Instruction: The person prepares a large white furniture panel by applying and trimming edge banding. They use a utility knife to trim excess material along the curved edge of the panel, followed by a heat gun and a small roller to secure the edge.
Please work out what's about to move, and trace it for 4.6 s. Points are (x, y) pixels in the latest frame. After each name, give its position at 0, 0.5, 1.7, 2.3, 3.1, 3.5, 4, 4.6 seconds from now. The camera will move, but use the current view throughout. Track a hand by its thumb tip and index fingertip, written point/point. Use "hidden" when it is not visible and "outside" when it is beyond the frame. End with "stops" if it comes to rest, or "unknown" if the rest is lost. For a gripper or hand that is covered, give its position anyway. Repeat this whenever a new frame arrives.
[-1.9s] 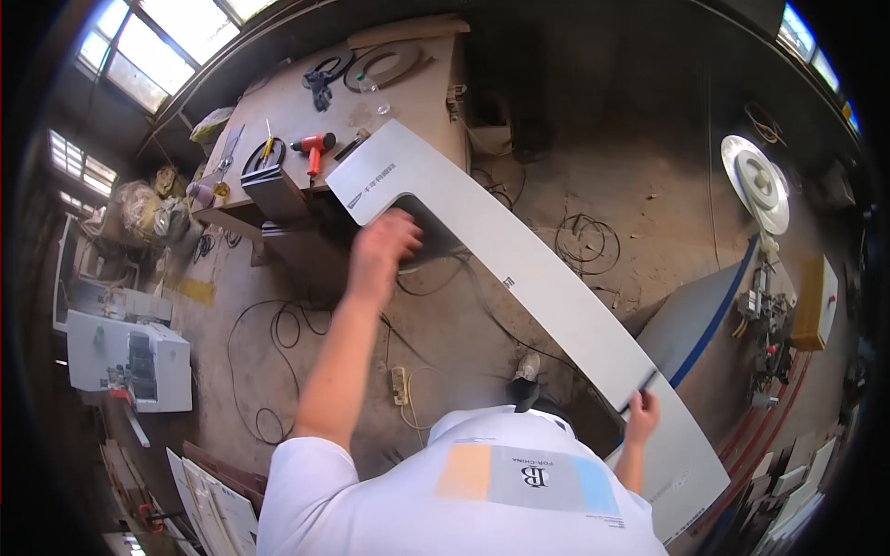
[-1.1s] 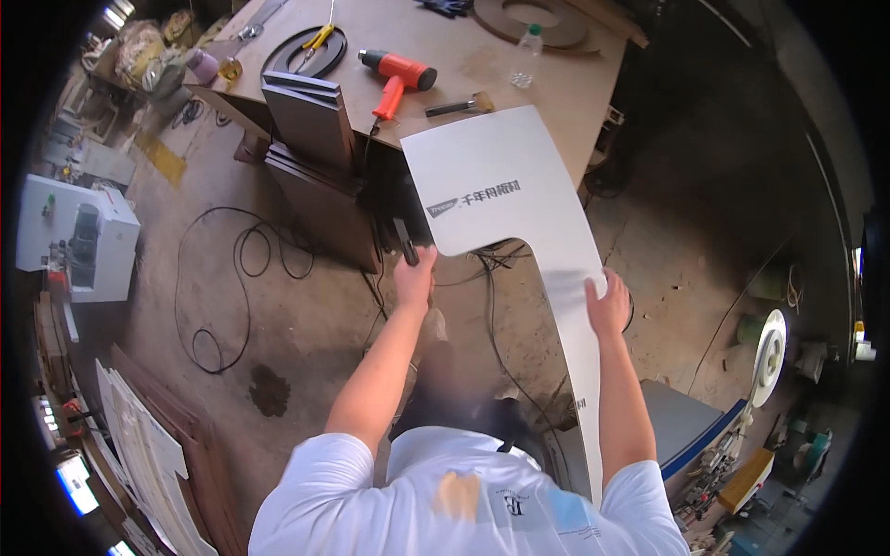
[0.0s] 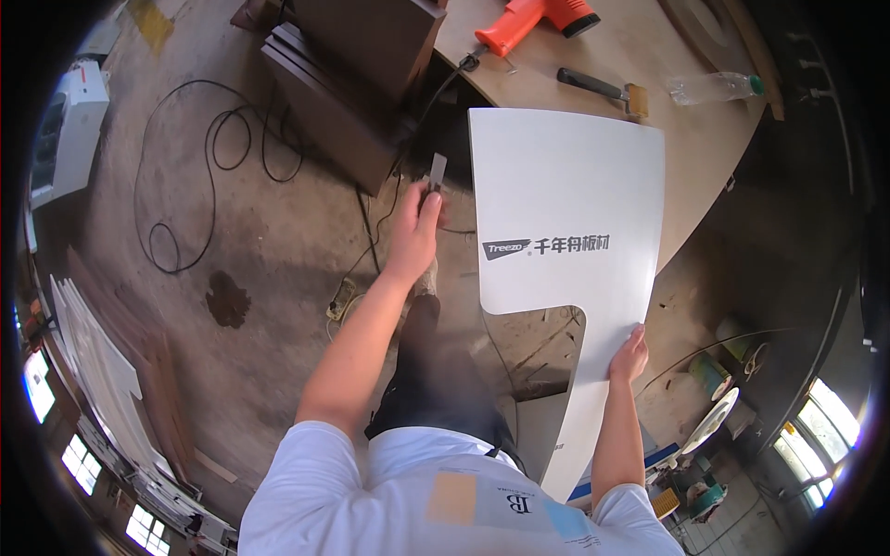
black-handled utility knife: (431, 189) (450, 211) (439, 204) (451, 202) (426, 104) (407, 177) (425, 159) (453, 141)
left hand: (437, 196)/(444, 190) (474, 204)/(456, 206) (467, 192)/(445, 197) (472, 187)/(444, 190) (458, 99)/(448, 116) (421, 181)/(405, 177) (430, 164)/(441, 167) (459, 143)/(475, 134)

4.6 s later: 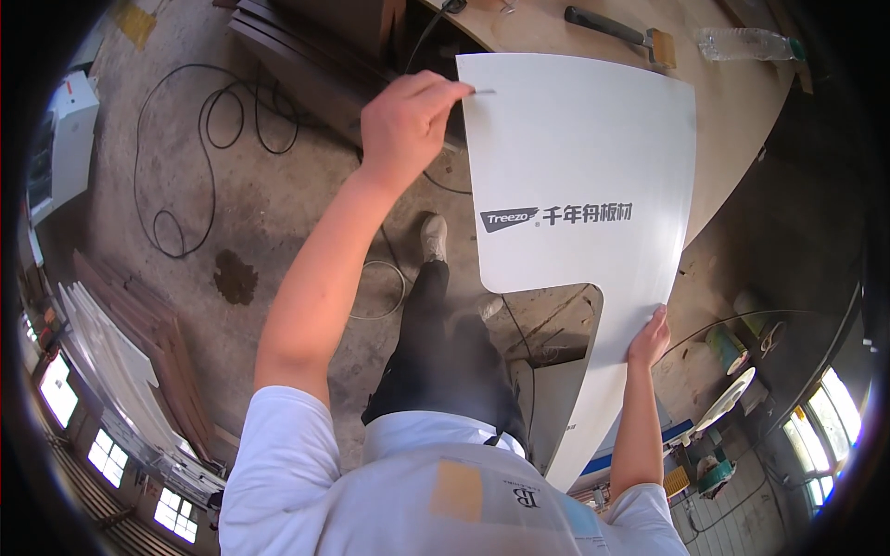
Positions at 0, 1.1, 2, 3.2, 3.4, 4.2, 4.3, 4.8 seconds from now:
black-handled utility knife: (442, 96) (448, 148) (459, 252) (529, 300) (461, 285) (538, 293) (546, 280) (529, 276)
left hand: (450, 98)/(467, 86) (456, 147)/(474, 140) (461, 252)/(479, 242) (525, 290)/(536, 284) (475, 274)/(469, 267) (550, 289)/(541, 288) (558, 279)/(547, 280) (543, 267)/(534, 280)
right hand: (663, 307)/(651, 311) (665, 300)/(653, 305) (652, 289)/(647, 298) (647, 287)/(646, 287) stops

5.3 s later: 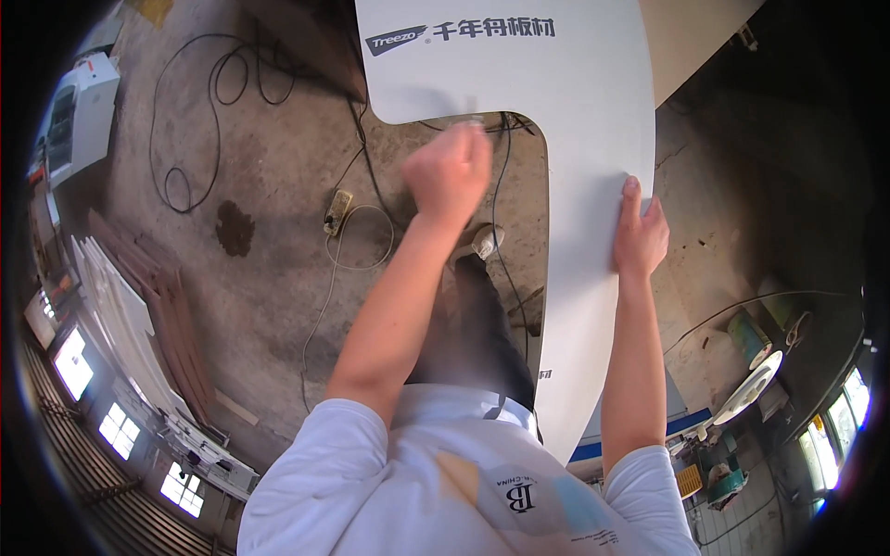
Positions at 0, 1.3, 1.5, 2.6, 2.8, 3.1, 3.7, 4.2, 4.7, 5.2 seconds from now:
black-handled utility knife: (470, 136) (477, 138) (475, 125) (374, 140) (433, 137) (474, 135) (355, 134) (344, 137) (398, 151) (380, 134)
left hand: (481, 125)/(475, 147) (478, 131)/(475, 147) (482, 120)/(475, 142) (399, 124)/(391, 137) (453, 122)/(450, 136) (505, 130)/(498, 138) (367, 119)/(379, 129) (344, 118)/(352, 128) (409, 139)/(394, 130) (395, 124)/(382, 117)
right hand: (626, 179)/(642, 196) (637, 180)/(641, 202) (638, 179)/(640, 204) (640, 177)/(641, 202) (642, 180)/(642, 203) (640, 179)/(640, 204) (641, 179)/(642, 205) (636, 179)/(639, 208) (625, 173)/(636, 196) (612, 177)/(623, 194)

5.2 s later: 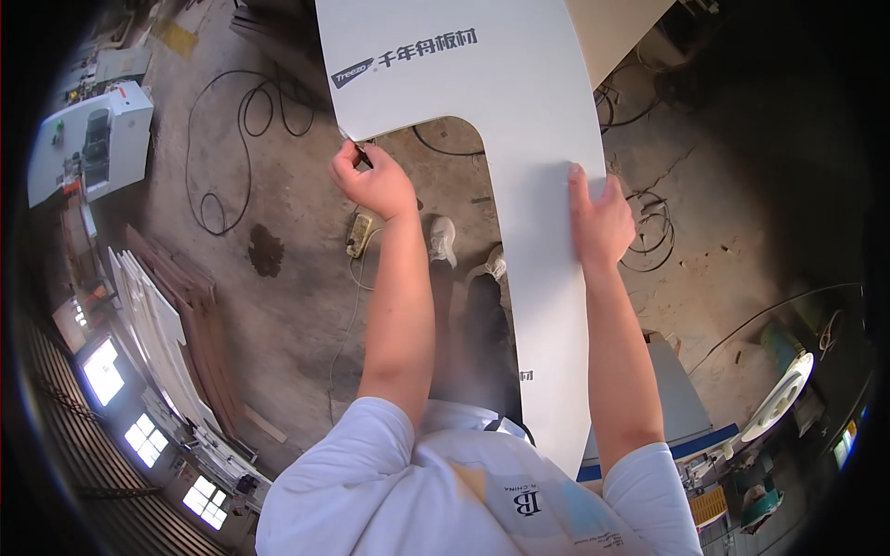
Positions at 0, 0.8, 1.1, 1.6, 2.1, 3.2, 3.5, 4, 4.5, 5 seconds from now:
large white U-shaped panel: (555, 378) (555, 378) (552, 378) (553, 379) (551, 377) (553, 382) (558, 381) (568, 367) (572, 359) (572, 357)
black-handled utility knife: (360, 154) (469, 154) (421, 141) (454, 167) (462, 129) (463, 218) (478, 275) (461, 131) (504, 309) (484, 186)
left hand: (372, 145)/(360, 140) (478, 147)/(478, 135) (433, 128)/(428, 119) (480, 155)/(491, 149) (464, 123)/(465, 116) (493, 223)/(510, 215) (495, 263)/(502, 259) (474, 124)/(475, 112) (513, 311)/(524, 314) (494, 182)/(503, 178)
right hand: (573, 168)/(598, 187) (575, 168)/(598, 194) (576, 168)/(601, 189) (580, 167)/(604, 187) (583, 163)/(610, 185) (584, 159)/(604, 190) (585, 173)/(613, 186) (599, 394)/(595, 403) stops

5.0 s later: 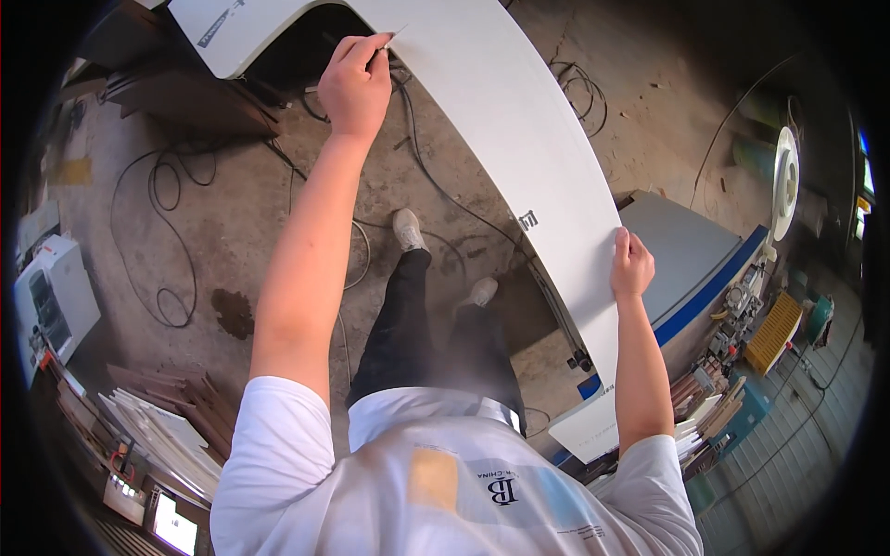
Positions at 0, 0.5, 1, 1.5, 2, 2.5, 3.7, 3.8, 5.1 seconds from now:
large white U-shaped panel: (570, 215) (556, 198) (538, 172) (538, 169) (533, 168) (544, 187) (560, 242) (560, 243) (550, 249)
black-handled utility knife: (375, 56) (529, 272) (415, 102) (560, 323) (458, 163) (570, 338) (587, 370) (590, 372) (565, 373)
left hand: (384, 48)/(390, 38) (537, 265)/(544, 263) (424, 100)/(428, 88) (566, 319)/(576, 318) (472, 161)/(471, 150) (575, 337)/(585, 334) (589, 366)/(599, 365) (590, 370)/(600, 368) (571, 388)/(581, 391)
right hand: (623, 226)/(621, 247) (617, 225)/(619, 238) (636, 317)/(647, 305) (634, 311)/(643, 300) (637, 345)/(652, 330) (637, 344)/(649, 332) stops

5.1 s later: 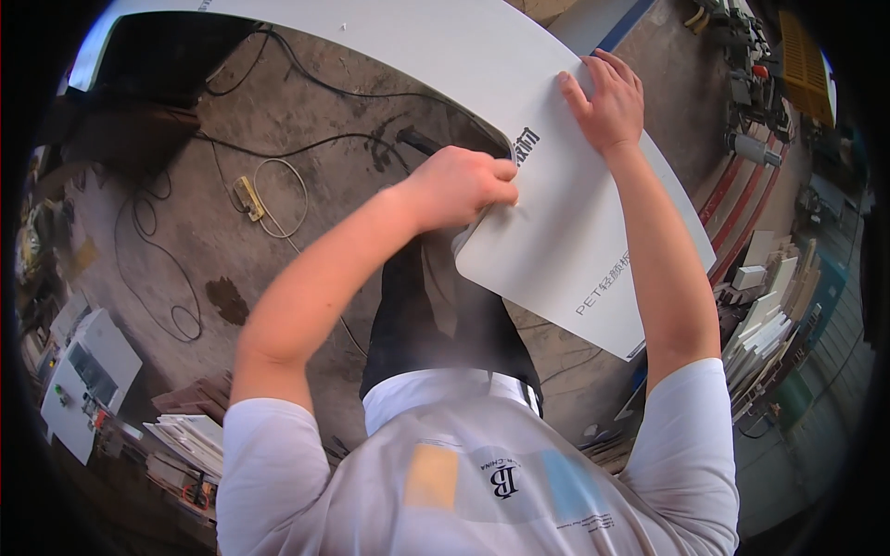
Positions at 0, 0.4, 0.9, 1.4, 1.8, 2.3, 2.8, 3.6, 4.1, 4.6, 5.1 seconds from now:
large white U-shaped panel: (278, 10) (280, 13) (278, 16) (353, 39) (277, 13) (286, 12) (415, 49) (488, 29) (483, 35) (507, 45) (536, 70)
black-handled utility knife: (452, 163) (378, 96) (490, 148) (455, 180) (442, 196) (449, 185) (452, 204) (431, 240) (451, 292) (441, 271) (480, 285)
left hand: (486, 191)/(507, 191) (396, 85)/(394, 71) (492, 137)/(509, 129) (478, 206)/(499, 211) (456, 214)/(476, 214) (472, 213)/(492, 216) (463, 214)/(488, 214) (450, 240)/(467, 237) (468, 284)/(461, 277) (456, 250)/(465, 242) (496, 274)/(495, 268)
right hand: (563, 75)/(584, 61) (567, 74)/(588, 59) (568, 77)/(593, 61) (574, 76)/(596, 64) (570, 77)/(593, 63) (572, 73)/(594, 61) (573, 74)/(594, 57) (567, 54)/(587, 37) (585, 109)/(587, 73) (650, 220)/(657, 186) (648, 215)/(656, 181)

